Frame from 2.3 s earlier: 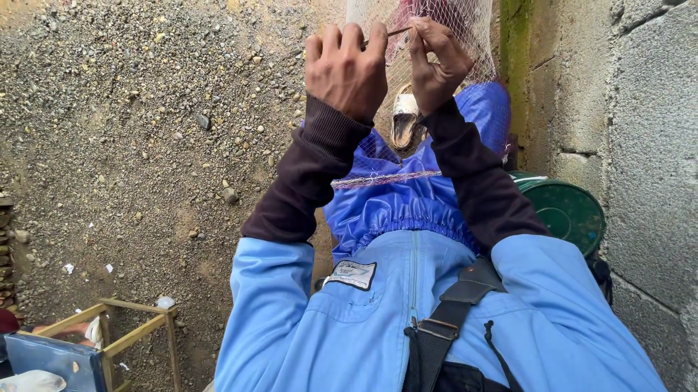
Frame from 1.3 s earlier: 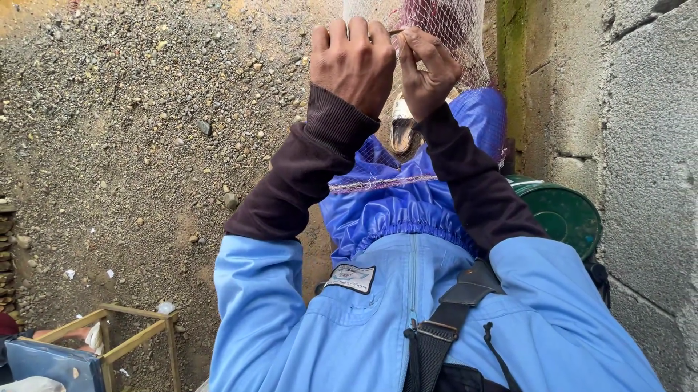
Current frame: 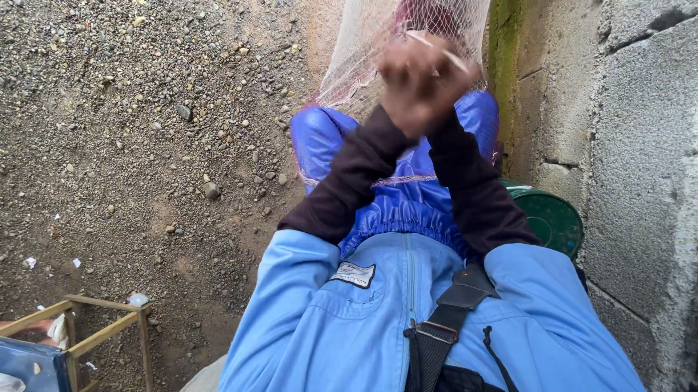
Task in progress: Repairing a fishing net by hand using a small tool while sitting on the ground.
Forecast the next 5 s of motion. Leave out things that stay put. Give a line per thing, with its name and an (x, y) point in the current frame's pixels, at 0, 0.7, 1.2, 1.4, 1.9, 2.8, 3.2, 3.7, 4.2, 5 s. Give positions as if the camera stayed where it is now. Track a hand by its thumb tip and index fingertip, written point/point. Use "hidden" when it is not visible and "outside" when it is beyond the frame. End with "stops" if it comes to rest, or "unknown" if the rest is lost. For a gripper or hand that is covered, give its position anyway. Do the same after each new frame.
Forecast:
thin wooden netting needle: (438, 50) (331, 23) (374, 26) (370, 17) hidden hidden hidden hidden (363, 162) (380, 160)
left hand: (463, 89)/(473, 80) (313, 34)/(318, 29) (373, 23)/(380, 18) (375, 20)/(378, 17) (443, 111)/(450, 85) (359, 118)/(364, 106) (360, 130)/(365, 112) (368, 132)/(371, 116) (360, 146)/(360, 125) (372, 131)/(385, 115)
right hand: (421, 46)/(420, 55) (419, 37)/(420, 34) (420, 39)/(419, 34) (418, 39)/(418, 35) (421, 33)/(418, 30) (417, 27)/(419, 23) (409, 38)/(414, 35) (404, 44)/(410, 43) (436, 13)/(424, 12) (419, 36)/(416, 25)

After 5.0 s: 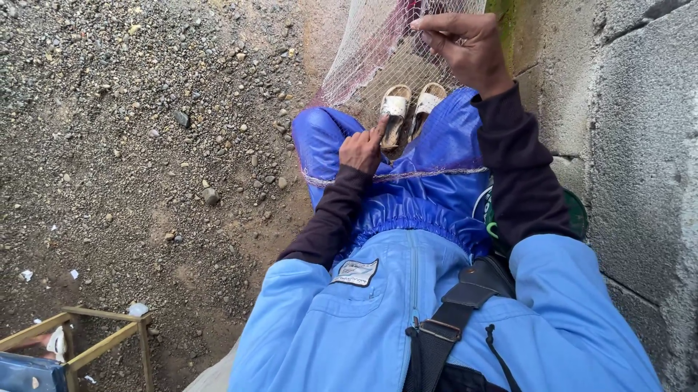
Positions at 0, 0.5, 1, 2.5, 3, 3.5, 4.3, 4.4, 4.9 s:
thin wooden netting needle: (381, 160) (392, 158) (389, 183) (402, 41) stops
left hand: (372, 132)/(385, 115) (388, 155)/(405, 131) (384, 181)/(406, 153) (393, 50)/(392, 39) stops
right hand: (419, 34)/(416, 23) (422, 24)/(418, 19) (425, 38)/(424, 32) (423, 43)/(421, 39) (423, 47)/(421, 44) (420, 48)/(420, 45) stops

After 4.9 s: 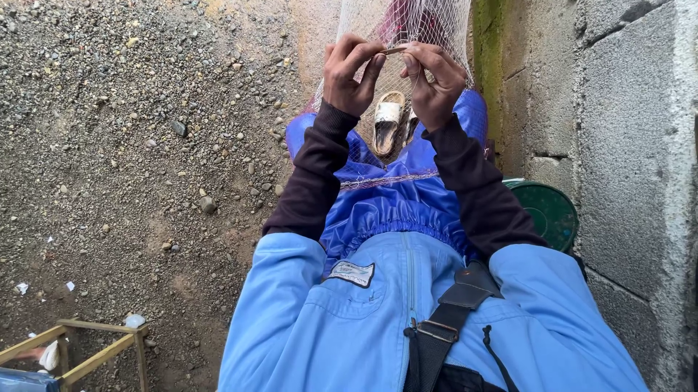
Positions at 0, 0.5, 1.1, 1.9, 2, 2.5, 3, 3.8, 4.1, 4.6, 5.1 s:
thin wooden netting needle: (390, 50) (391, 53) (414, 47) (337, 67) (346, 64) (399, 116) hidden hidden (395, 161) (406, 206) (382, 81)
left hand: (383, 56)/(385, 49) (383, 58)/(386, 51) (435, 55)/(433, 49) (364, 67)/(374, 61) (378, 66)/(382, 60) (415, 135)/(417, 106) (373, 137)/(384, 114) (379, 145)/(389, 126) (393, 158)/(402, 139) (405, 201)/(418, 177) (392, 96)/(373, 60)
right hand: (407, 55)/(404, 52) (407, 57)/(405, 54) (425, 59)/(414, 68) (408, 50)/(407, 45) (406, 50)/(406, 45) (408, 49)/(407, 47) (402, 52)/(405, 46) (402, 61)/(407, 62) (408, 48)/(409, 51) (405, 68)/(411, 54) (416, 67)/(416, 60)

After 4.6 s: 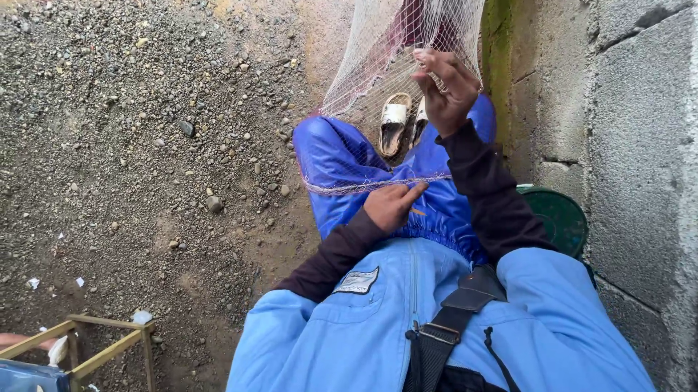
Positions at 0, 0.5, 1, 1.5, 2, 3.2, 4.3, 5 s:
white mesh fishing net: (404, 61) (410, 60) (419, 53) (415, 48) (408, 57) (405, 59) stops
thin wooden netting needle: (412, 210) (391, 87) (406, 64) (436, 64) (459, 161) hidden (379, 159) (387, 168)
left hand: (412, 205)/(425, 182) (401, 102)/(382, 65) (398, 66)/(381, 68) (430, 84)/(433, 57) (432, 152)/(455, 144) (327, 134)/(342, 103) (372, 165)/(393, 151) (384, 162)/(402, 156)
right hand: (414, 73)/(421, 59) (425, 72)/(426, 65) (427, 70)/(426, 66) (419, 80)/(419, 71) (425, 73)/(424, 64) (422, 67)/(420, 65) (438, 39)/(426, 25) (419, 32)/(415, 20)

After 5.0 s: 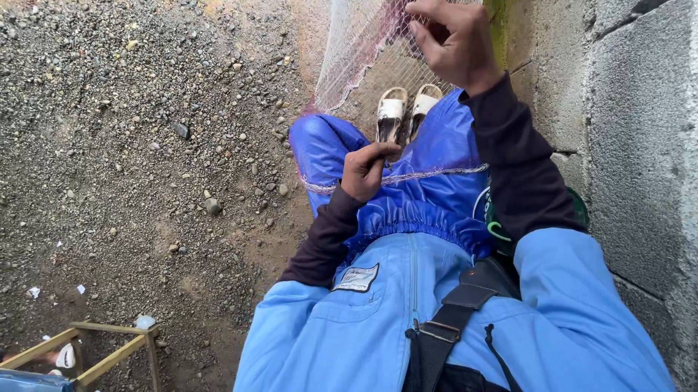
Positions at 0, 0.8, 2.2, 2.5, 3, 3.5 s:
thin wooden netting needle: (384, 163) hidden hidden (384, 217) hidden hidden
left hand: (380, 157)/(399, 150) (392, 170)/(408, 163) (358, 193)/(361, 188) (389, 220)/(393, 217) (443, 235)/(447, 230) (485, 206)/(498, 201)
right hand: (411, 23)/(407, 11) (399, 196)/(402, 177) (436, 78)/(431, 59) (410, 34)/(413, 11) (410, 18)/(411, 17) (407, 28)/(406, 26)

